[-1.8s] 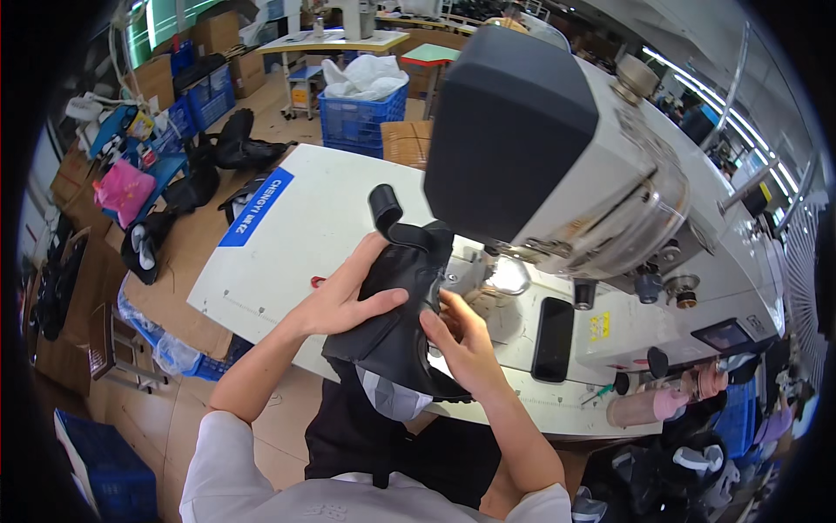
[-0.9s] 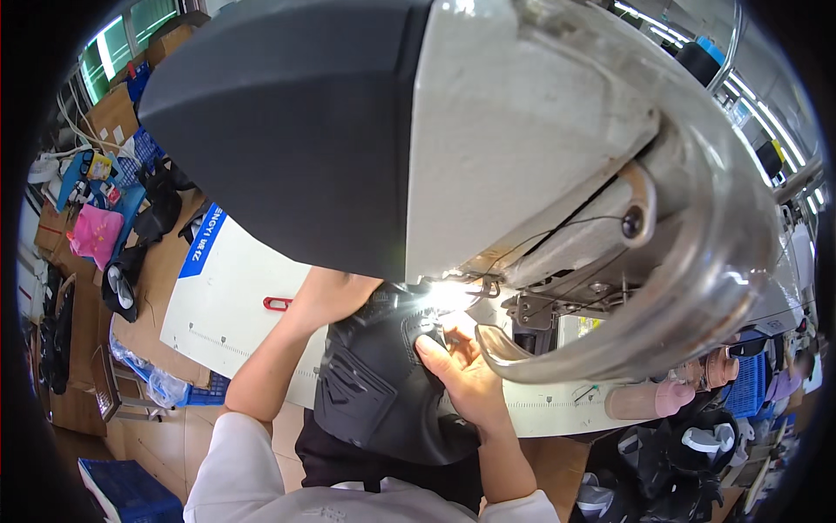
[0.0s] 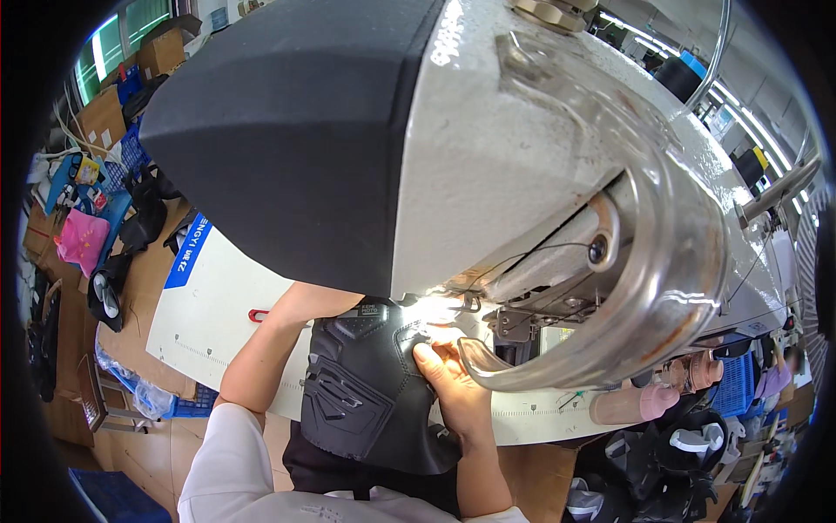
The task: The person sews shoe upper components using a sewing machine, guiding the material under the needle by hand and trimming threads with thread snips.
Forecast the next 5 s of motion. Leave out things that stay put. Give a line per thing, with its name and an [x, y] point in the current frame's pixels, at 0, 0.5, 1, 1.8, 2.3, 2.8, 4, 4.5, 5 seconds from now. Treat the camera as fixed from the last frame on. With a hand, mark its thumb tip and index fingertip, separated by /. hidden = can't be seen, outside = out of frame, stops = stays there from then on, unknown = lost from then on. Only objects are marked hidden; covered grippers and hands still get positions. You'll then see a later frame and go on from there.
black shoe upper: [372, 379] [369, 381] [375, 379] [409, 368] [416, 373] [403, 365] [383, 358] [378, 356] [366, 358]
left hand: [369, 272]/[372, 271] [364, 271]/[371, 268] [371, 265]/[376, 261] [378, 289]/[379, 287] [389, 296]/[389, 294] [335, 279]/[337, 259] [405, 389]/[361, 375] [373, 368]/[341, 351] [352, 348]/[318, 330]
right hand: [418, 349]/[416, 346] [414, 353]/[414, 344] [425, 368]/[426, 354] [470, 356]/[477, 332] [472, 327]/[474, 316] [449, 356]/[463, 338] [431, 343]/[440, 329] [417, 356]/[433, 336] [403, 354]/[435, 316]

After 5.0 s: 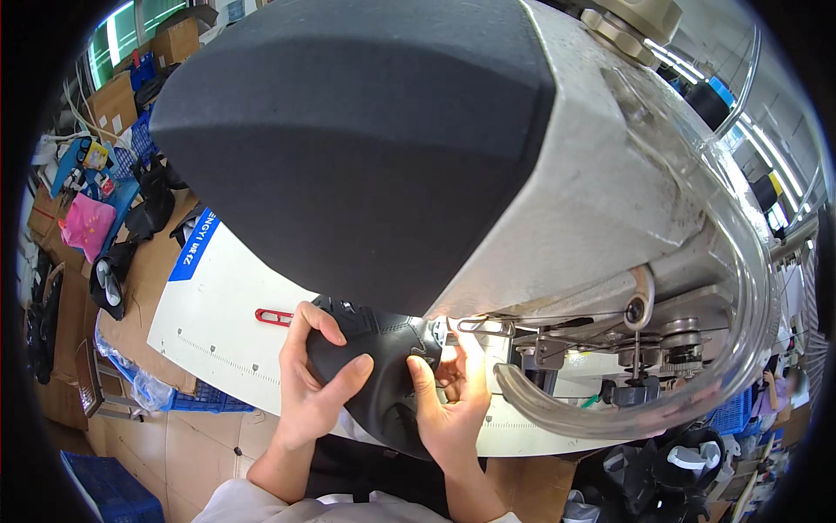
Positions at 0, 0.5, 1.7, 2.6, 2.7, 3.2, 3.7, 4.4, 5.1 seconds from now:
black shoe upper: [379, 366] [372, 356] [411, 366] [391, 359] [392, 357] [383, 344] [373, 337] [368, 333] [359, 335]
left hand: [365, 356]/[331, 336] [353, 330]/[326, 309] [434, 404]/[397, 411] [380, 349]/[348, 339] [381, 340]/[349, 327] [387, 328]/[370, 285] [377, 294]/[378, 280] [365, 285]/[373, 271] [366, 278]/[369, 267]
right hand: [415, 363]/[450, 326] [399, 353]/[446, 324] [463, 356]/[471, 329] [433, 342]/[458, 331] [431, 339]/[458, 328] [500, 299]/[503, 298] [487, 313]/[495, 309] [507, 322]/[503, 325] [486, 328]/[481, 331]

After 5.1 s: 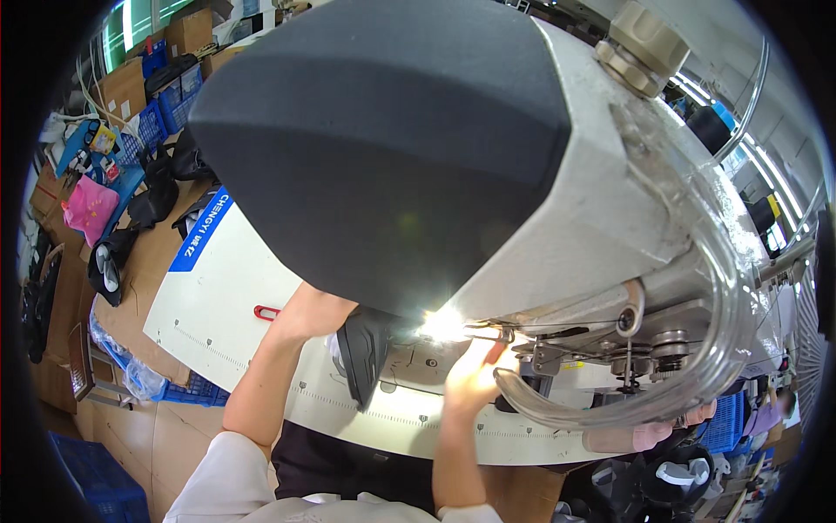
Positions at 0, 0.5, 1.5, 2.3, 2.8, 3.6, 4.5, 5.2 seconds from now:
black shoe upper: [366, 337] [366, 318] [395, 381] [394, 366] [399, 391] [402, 380] [405, 381] [404, 374]
left hand: [377, 282]/[380, 271] [432, 368]/[432, 360] [421, 322]/[413, 320] [400, 284]/[406, 292] [427, 351]/[404, 352] [428, 339]/[416, 305] [425, 330]/[420, 308] [412, 316]/[400, 309]
right hand: [490, 339]/[486, 342] [416, 369]/[417, 357] [425, 374]/[431, 369] [435, 364]/[438, 360] [415, 410]/[411, 394] [427, 411]/[417, 398] [438, 393]/[420, 387] [431, 389]/[417, 392]

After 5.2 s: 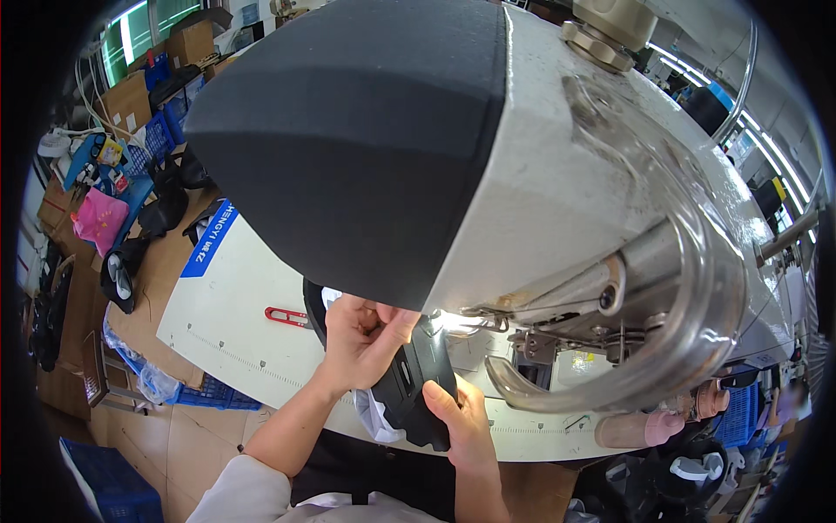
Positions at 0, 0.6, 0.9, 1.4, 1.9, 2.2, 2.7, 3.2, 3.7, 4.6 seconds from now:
black shoe upper: [402, 369] [401, 369] [402, 362] [363, 346] [316, 373] [334, 382] [383, 361] [372, 342] [384, 344] [360, 352]
left hand: [408, 310]/[396, 304] [406, 304]/[394, 319] [410, 294]/[414, 301] [340, 342]/[358, 324] [233, 359]/[242, 311] [263, 385]/[295, 370] [378, 300]/[366, 305] [388, 282]/[395, 271] [330, 370]/[338, 365] [430, 317]/[427, 302]
right hand: [431, 383]/[418, 387] [444, 370]/[421, 373] [445, 368]/[422, 363] [422, 372]/[396, 360] [325, 424]/[355, 409] [365, 413]/[394, 396] [425, 350]/[432, 334] [430, 332]/[443, 341] [422, 345]/[418, 362] [417, 349]/[419, 356]

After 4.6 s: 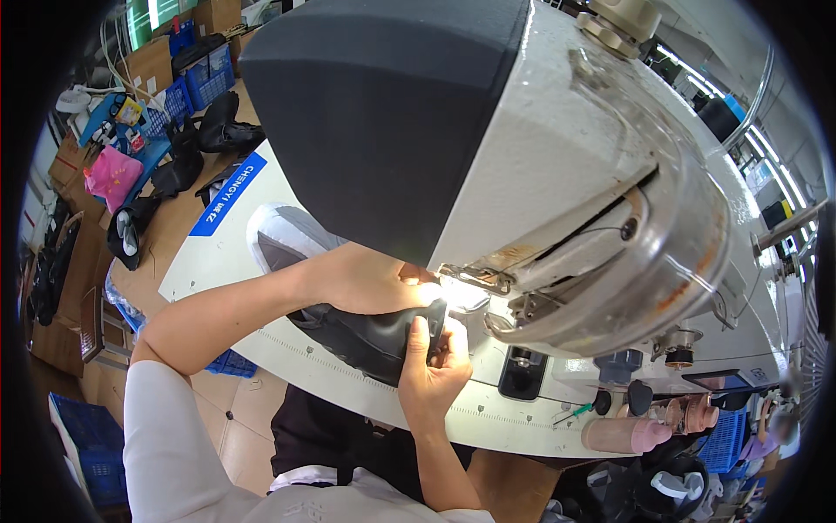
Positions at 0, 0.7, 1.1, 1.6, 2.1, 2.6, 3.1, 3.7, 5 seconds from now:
black shoe upper: [359, 320] [361, 324] [358, 319] [360, 314] [366, 305] [383, 312] [381, 336] [389, 336] [392, 323]
left hand: [432, 292]/[431, 277] [426, 288]/[396, 303] [430, 280]/[405, 302] [427, 277]/[418, 289] [417, 252]/[412, 263] [339, 228]/[341, 214] [428, 309]/[398, 297] [421, 286]/[418, 291] [414, 261]/[417, 256]
right hand: [415, 324]/[417, 331] [423, 319]/[427, 313] [418, 319]/[420, 317] [419, 312]/[422, 314] [428, 308]/[430, 311] [415, 354]/[435, 356] [404, 363]/[434, 365] [419, 352]/[459, 325] [425, 326]/[456, 303]

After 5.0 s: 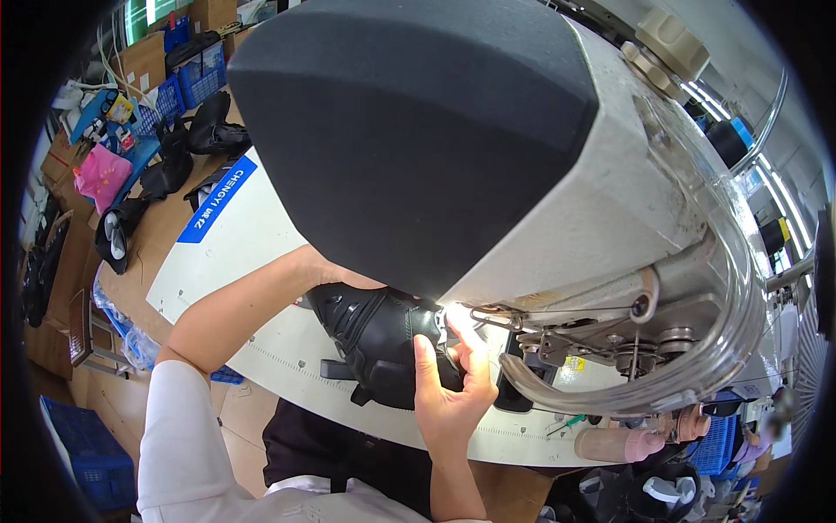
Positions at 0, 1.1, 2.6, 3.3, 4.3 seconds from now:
black shoe upper: [388, 340] [405, 360] [390, 332] [398, 339] [391, 332]
left hand: [410, 275]/[414, 271] [398, 323]/[398, 313] [397, 344]/[425, 331] [395, 353]/[427, 331] [418, 369]/[449, 346]
right hand: [422, 343]/[454, 320] [457, 335]/[467, 323] unknown

